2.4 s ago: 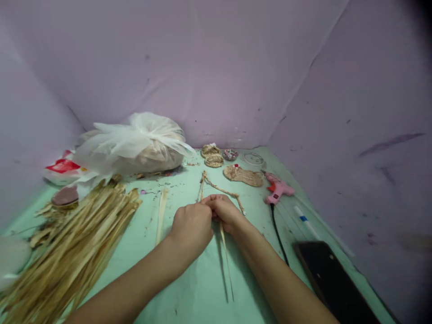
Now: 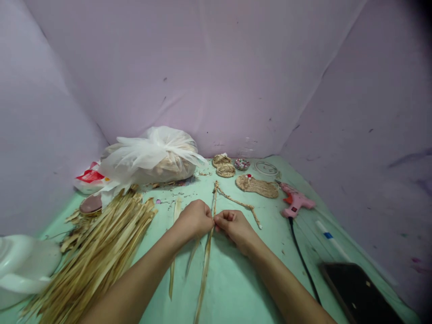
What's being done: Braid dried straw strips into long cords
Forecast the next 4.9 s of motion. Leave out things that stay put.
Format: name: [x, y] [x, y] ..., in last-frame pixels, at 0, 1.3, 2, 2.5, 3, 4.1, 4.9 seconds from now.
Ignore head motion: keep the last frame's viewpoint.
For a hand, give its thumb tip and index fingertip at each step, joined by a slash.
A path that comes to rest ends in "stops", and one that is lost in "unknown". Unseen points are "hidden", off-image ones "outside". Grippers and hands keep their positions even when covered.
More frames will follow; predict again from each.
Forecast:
dried straw strip: [173, 263] [173, 263] [173, 263] [154, 235] [193, 257] [222, 275] [227, 279]
left hand: [209, 224]/[209, 228] [215, 217]/[215, 219] [212, 226]/[212, 230] unknown
right hand: [214, 218]/[216, 226] [216, 219]/[219, 223] [224, 225]/[219, 229] [178, 200]/[187, 201] [222, 192]/[230, 200] [222, 222]/[226, 225] [224, 229]/[220, 233]

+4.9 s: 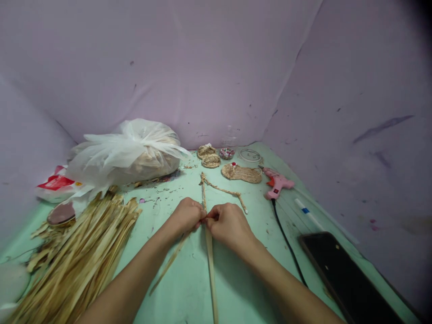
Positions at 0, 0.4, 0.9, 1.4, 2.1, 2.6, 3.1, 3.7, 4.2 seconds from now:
dried straw strip: [211, 270] [212, 275] [213, 264] [206, 257] [206, 254] [202, 263] [218, 261] [225, 260] [224, 263]
right hand: [211, 220]/[208, 224] [204, 222]/[207, 229] [201, 220]/[201, 222] [212, 211]/[206, 210] [202, 214]/[203, 214] [203, 217]/[203, 215] [207, 217]/[206, 214] [203, 211]/[205, 211] [212, 215]/[210, 217]

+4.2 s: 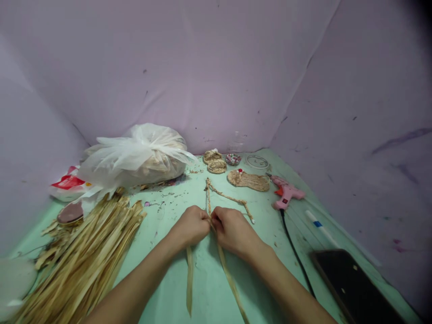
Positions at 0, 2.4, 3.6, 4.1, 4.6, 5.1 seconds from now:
right hand: [217, 223]/[214, 225] [206, 225]/[209, 227] [207, 254]/[204, 246] [205, 228]/[205, 229] stops

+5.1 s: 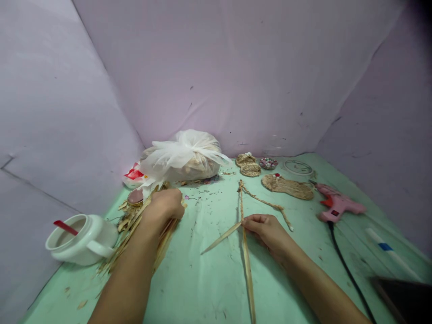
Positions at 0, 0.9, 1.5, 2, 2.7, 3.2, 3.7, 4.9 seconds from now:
dried straw strip: [165, 238] [195, 235] [224, 265] [245, 265] [264, 272] [268, 274] [272, 274] [267, 280]
left hand: [178, 213]/[176, 211] [216, 198]/[214, 204] [240, 223]/[239, 227] [246, 224]/[242, 226] [252, 219]/[243, 223] [249, 228]/[244, 226] [246, 227]/[245, 231] [247, 221]/[251, 230]
right hand: [242, 222]/[242, 227] [242, 222]/[242, 227] [243, 223]/[242, 226] [247, 226]/[245, 225] [248, 224]/[247, 223] [249, 225]/[248, 225] [250, 227]/[248, 225] [247, 219]/[252, 228]

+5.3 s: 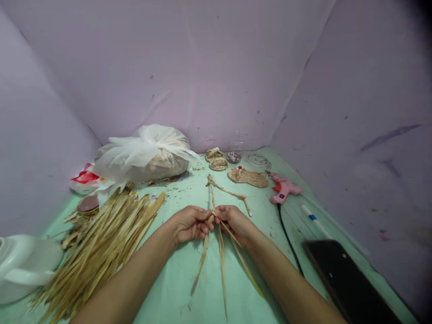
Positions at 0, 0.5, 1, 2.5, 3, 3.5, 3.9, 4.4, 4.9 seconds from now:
left hand: [214, 214]/[218, 221] [218, 216]/[217, 222] [216, 218]/[214, 227] [209, 222]/[211, 224] [203, 226]/[204, 233] unknown
right hand: [214, 213]/[220, 220] [215, 216]/[218, 220] [216, 215]/[218, 219] [210, 217]/[211, 220] [211, 222]/[210, 226] [210, 220]/[211, 221] [209, 222]/[213, 226] [220, 232]/[217, 234] [203, 265]/[201, 261]

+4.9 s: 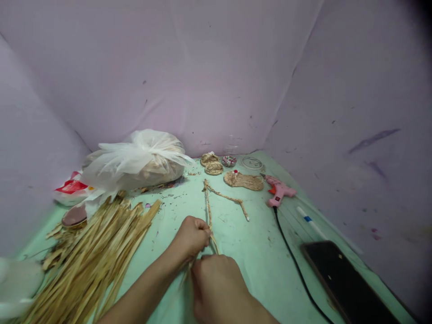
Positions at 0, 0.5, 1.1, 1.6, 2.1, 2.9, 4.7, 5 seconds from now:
left hand: [208, 235]/[210, 240] [209, 235]/[208, 241] [204, 243]/[205, 245] [204, 226]/[202, 231] [209, 234]/[213, 239] [216, 231]/[211, 241] [208, 243]/[211, 244] [210, 240]/[207, 243]
right hand: [199, 278]/[198, 273] [206, 230]/[208, 238] [206, 233]/[205, 242] [209, 234]/[212, 239] [210, 229]/[212, 238] [211, 231]/[212, 236] [208, 266]/[200, 251] [217, 226]/[215, 233]

